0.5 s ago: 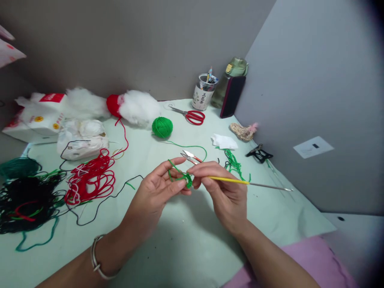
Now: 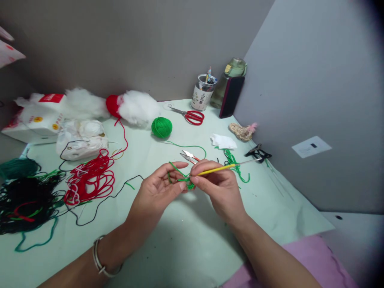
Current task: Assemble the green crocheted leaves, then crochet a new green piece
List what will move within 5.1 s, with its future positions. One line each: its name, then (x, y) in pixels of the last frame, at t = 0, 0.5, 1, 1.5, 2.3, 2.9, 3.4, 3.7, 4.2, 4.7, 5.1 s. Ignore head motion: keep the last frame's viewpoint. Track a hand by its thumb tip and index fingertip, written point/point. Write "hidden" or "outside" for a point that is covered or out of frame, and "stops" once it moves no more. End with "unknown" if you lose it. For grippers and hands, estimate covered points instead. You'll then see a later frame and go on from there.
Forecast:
yellow-handled crochet hook: (218, 169) (219, 183) (221, 174) (217, 176) (220, 174) (234, 178) hidden hidden outside (235, 281) hidden
small green crochet piece: (190, 184) (188, 186) (196, 183) (188, 180) (187, 176) (198, 187) outside outside outside (192, 281) hidden
left hand: (189, 181)/(188, 167) (188, 176)/(186, 162) (185, 176)/(184, 164) (178, 173)/(180, 160) (186, 177)/(182, 158) (201, 185)/(198, 161) outside/(189, 250) outside outside/(189, 279) (194, 287)/(185, 227) unknown
right hand: (190, 178)/(193, 176) (187, 181)/(186, 182) (194, 180)/(198, 178) (190, 179)/(191, 175) (197, 173)/(189, 169) (210, 180)/(205, 177) outside unknown

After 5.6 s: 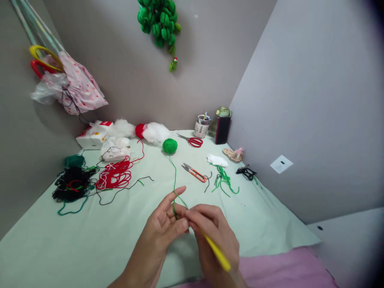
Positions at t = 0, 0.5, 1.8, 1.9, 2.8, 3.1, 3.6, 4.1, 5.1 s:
yellow-handled crochet hook: (217, 252) (226, 222) (235, 222) (234, 215) (228, 206) (225, 214) (213, 272) (225, 223) (223, 239)
small green crochet piece: (187, 218) (194, 215) (188, 214) (190, 216) (189, 216) (192, 218) (191, 216) (191, 219) (184, 215)
left hand: (191, 213)/(184, 187) (195, 209)/(192, 190) (190, 207)/(191, 197) (191, 209)/(192, 196) (189, 207)/(191, 193) (194, 212)/(194, 194) (191, 209)/(186, 190) (193, 212)/(193, 197) (186, 210)/(184, 192)
right hand: (193, 224)/(183, 215) (206, 212)/(197, 212) (210, 215)/(200, 212) (214, 211)/(204, 213) (215, 204)/(206, 209) (204, 211)/(196, 212) (194, 229)/(182, 219) (202, 215)/(193, 217) (198, 223)/(186, 223)

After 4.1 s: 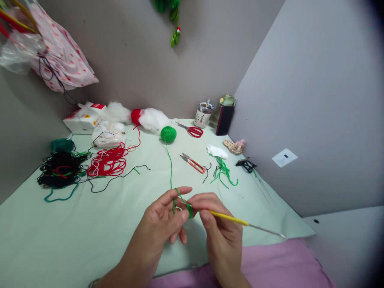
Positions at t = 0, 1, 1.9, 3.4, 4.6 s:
yellow-handled crochet hook: (229, 218) (225, 234) (223, 223) (239, 233) (227, 211)
small green crochet piece: (190, 211) (182, 207) (184, 213) stops
left hand: (193, 204)/(192, 188) (185, 201)/(183, 182) (190, 210)/(188, 189) (185, 205)/(187, 193) (185, 207)/(185, 191)
right hand: (202, 208)/(193, 210) (198, 216)/(185, 216) (197, 212)/(187, 212) (210, 218)/(197, 214) (208, 207)/(197, 207)

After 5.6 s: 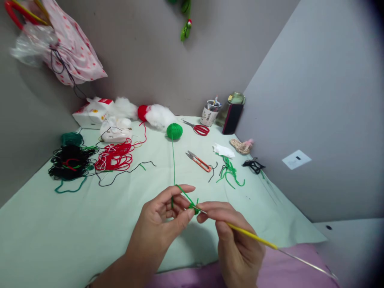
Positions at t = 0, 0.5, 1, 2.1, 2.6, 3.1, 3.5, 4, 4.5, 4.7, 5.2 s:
yellow-handled crochet hook: (250, 234) (213, 275) (240, 230) (210, 274) (237, 242) (237, 211) (242, 216) (243, 273) (243, 242) (225, 279) (219, 279)
small green crochet piece: (194, 210) (197, 213) (195, 217) (195, 213) (194, 214) (192, 215) (188, 216) (187, 215) (187, 213) (187, 212) (190, 217)
left hand: (195, 208)/(195, 191) (198, 208)/(196, 188) (199, 212)/(198, 197) (199, 209)/(194, 187) (195, 206)/(195, 189) (194, 211)/(192, 190) (190, 211)/(189, 193) (189, 214)/(187, 192) (187, 209)/(182, 184) (189, 212)/(184, 186) (191, 217)/(185, 189)
right hand: (217, 220)/(206, 220) (197, 227)/(194, 219) (210, 217)/(198, 216) (196, 225)/(192, 216) (207, 219)/(198, 214) (217, 207)/(206, 209) (221, 211)/(206, 216) (210, 236)/(196, 233) (212, 228)/(200, 223) (199, 239)/(185, 227) (199, 236)/(186, 226)

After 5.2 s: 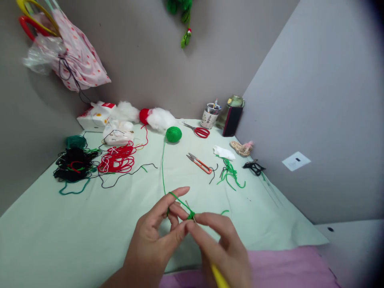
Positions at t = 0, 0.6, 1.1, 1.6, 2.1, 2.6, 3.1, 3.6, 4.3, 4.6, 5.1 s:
yellow-handled crochet hook: (220, 277) (236, 227) (241, 217) (240, 213) (238, 264) (237, 220) (246, 223) (235, 217) (244, 218) (238, 264) (248, 245)
small green crochet piece: (191, 217) (196, 219) (191, 212) (191, 215) (191, 214) (195, 217) (187, 209) (192, 212) (191, 215) (189, 212) (186, 209)
left hand: (192, 217)/(186, 190) (197, 219)/(196, 195) (192, 206)/(192, 194) (193, 212)/(192, 193) (192, 215)/(193, 193) (198, 214)/(198, 194) (190, 207)/(189, 196) (193, 209)/(192, 193) (193, 211)/(192, 195) (189, 210)/(191, 194) (191, 204)/(193, 192)
right hand: (200, 236)/(187, 225) (212, 218)/(201, 216) (221, 212)/(209, 213) (224, 210)/(210, 211) (205, 234)/(193, 224) (216, 212)/(204, 212) (218, 215)/(207, 215) (212, 212)/(201, 213) (221, 214)/(207, 217) (207, 235)/(196, 226) (214, 223)/(201, 215)

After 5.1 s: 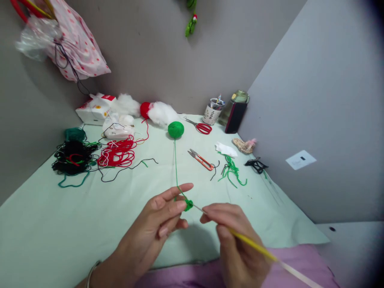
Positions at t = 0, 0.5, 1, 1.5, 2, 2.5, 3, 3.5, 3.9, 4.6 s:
yellow-handled crochet hook: (252, 243) (232, 251) (241, 213) (252, 225) (255, 220) (250, 215) (245, 214) (248, 212) (258, 237) (250, 228)
small green crochet piece: (188, 205) (195, 214) (196, 212) (193, 215) (195, 216) (195, 217) (196, 216) (197, 217) (197, 218) (201, 219)
left hand: (192, 200)/(195, 187) (196, 200)/(197, 188) (199, 211)/(196, 186) (192, 211)/(193, 190) (196, 210)/(196, 188) (196, 209)/(197, 191) (197, 211)/(196, 188) (196, 213)/(195, 191) (193, 213)/(194, 191) (200, 214)/(196, 187)
right hand: (216, 220)/(203, 212) (204, 219)/(196, 210) (218, 206)/(207, 206) (226, 217)/(211, 215) (233, 216)/(219, 215) (230, 212)/(215, 213) (224, 210)/(210, 209) (227, 210)/(216, 212) (223, 225)/(213, 226) (222, 216)/(209, 216)

